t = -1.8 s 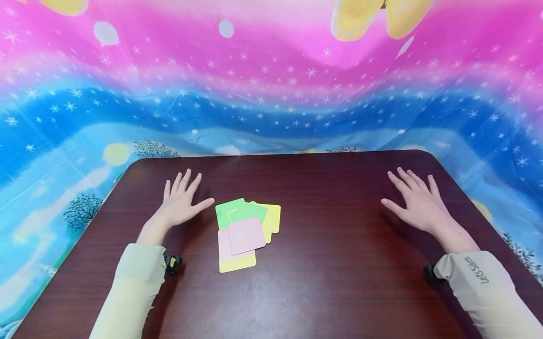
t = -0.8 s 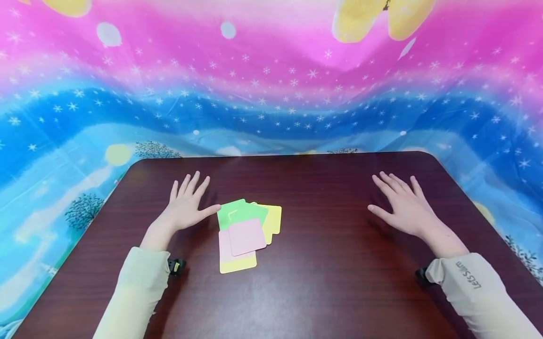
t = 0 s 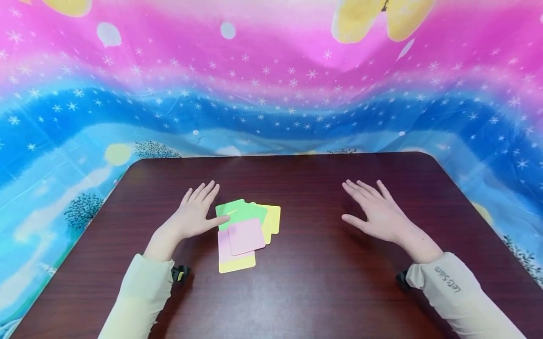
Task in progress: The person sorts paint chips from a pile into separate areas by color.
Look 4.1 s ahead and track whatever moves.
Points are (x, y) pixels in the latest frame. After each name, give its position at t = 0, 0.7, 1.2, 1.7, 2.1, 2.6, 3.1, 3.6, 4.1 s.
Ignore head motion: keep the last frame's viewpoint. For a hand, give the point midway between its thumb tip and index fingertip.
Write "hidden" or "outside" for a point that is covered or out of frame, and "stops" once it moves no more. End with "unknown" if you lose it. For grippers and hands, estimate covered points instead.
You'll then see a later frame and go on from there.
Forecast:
left hand: (225, 202) (232, 213) (239, 220) (240, 231) (241, 236) (241, 241) stops
right hand: (346, 201) (323, 209) (307, 213) (291, 221) (280, 226) (268, 232) (263, 236) stops

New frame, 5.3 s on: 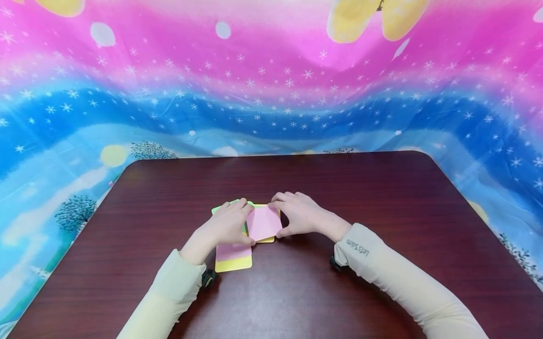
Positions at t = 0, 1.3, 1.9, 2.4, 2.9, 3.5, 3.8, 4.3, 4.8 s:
pink paint chip: (264, 222) (289, 206) (295, 200) (299, 195) (303, 193) stops
left hand: (256, 228) (283, 211) (289, 204) (294, 198) (297, 196) (298, 197) (298, 197) (298, 197) (293, 198)
right hand: (275, 222) (301, 209) (306, 203) (310, 197) stops

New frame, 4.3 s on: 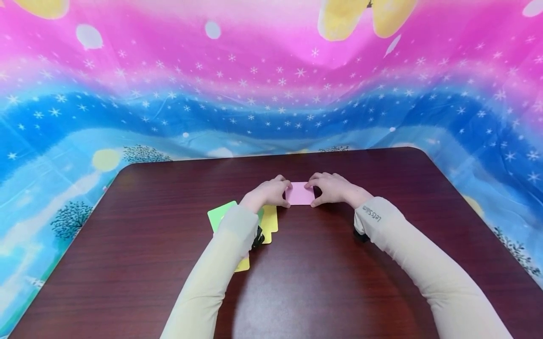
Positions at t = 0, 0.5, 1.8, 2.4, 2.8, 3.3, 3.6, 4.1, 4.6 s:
left hand: (294, 197) (289, 199) (262, 204) (252, 210) (247, 217) (244, 220) stops
right hand: (311, 197) (310, 196) (295, 204) (278, 216) (270, 220) (261, 223) stops

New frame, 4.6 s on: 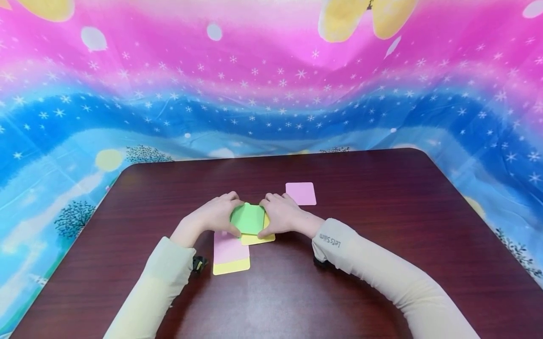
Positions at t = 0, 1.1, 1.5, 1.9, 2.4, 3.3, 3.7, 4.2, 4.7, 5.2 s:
green paint chip: (249, 219) (267, 218) (273, 218) (281, 218) (291, 221) (302, 224) (304, 223) (304, 225) (303, 230) (303, 230)
left hand: (245, 221) (266, 221) (271, 221) (278, 221) (285, 223) (297, 227) (299, 228) (299, 228) (291, 226) (273, 223)
right hand: (262, 223) (283, 222) (289, 222) (297, 221) (306, 224) (317, 225) (318, 226) (319, 226) (312, 223) (295, 223)

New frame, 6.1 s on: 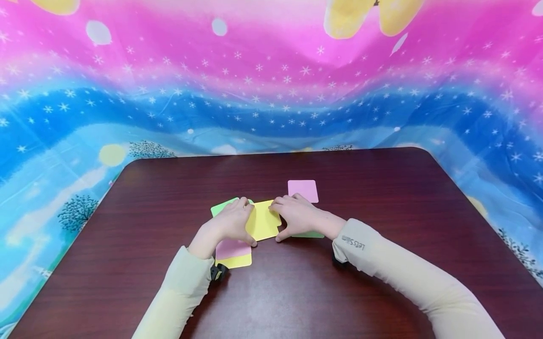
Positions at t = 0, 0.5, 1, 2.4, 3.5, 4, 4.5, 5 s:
yellow paint chip: (261, 222) (261, 221) (263, 221) (282, 228) (301, 244) (305, 251) (311, 259) (312, 260)
left hand: (257, 228) (255, 230) (256, 228) (278, 233) (296, 249) (300, 255) (305, 263) (305, 265)
right hand: (275, 226) (272, 226) (271, 225) (294, 231) (314, 248) (320, 255) (325, 263) (325, 265)

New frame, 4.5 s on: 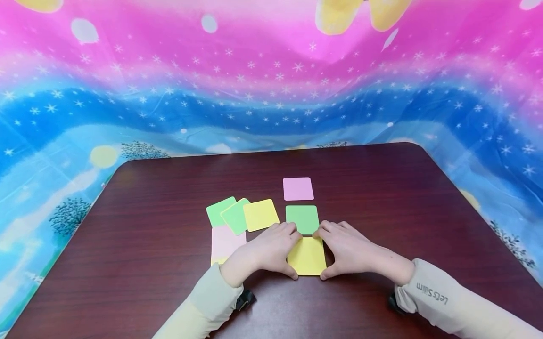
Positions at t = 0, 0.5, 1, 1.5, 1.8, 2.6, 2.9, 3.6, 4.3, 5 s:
left hand: (301, 260) (301, 262) (301, 263) (300, 263) (300, 261) (279, 238) (267, 228) (256, 218) stops
right hand: (321, 260) (321, 261) (322, 262) (321, 260) (321, 255) (297, 229) (292, 222) (280, 215) (272, 213) (272, 213)

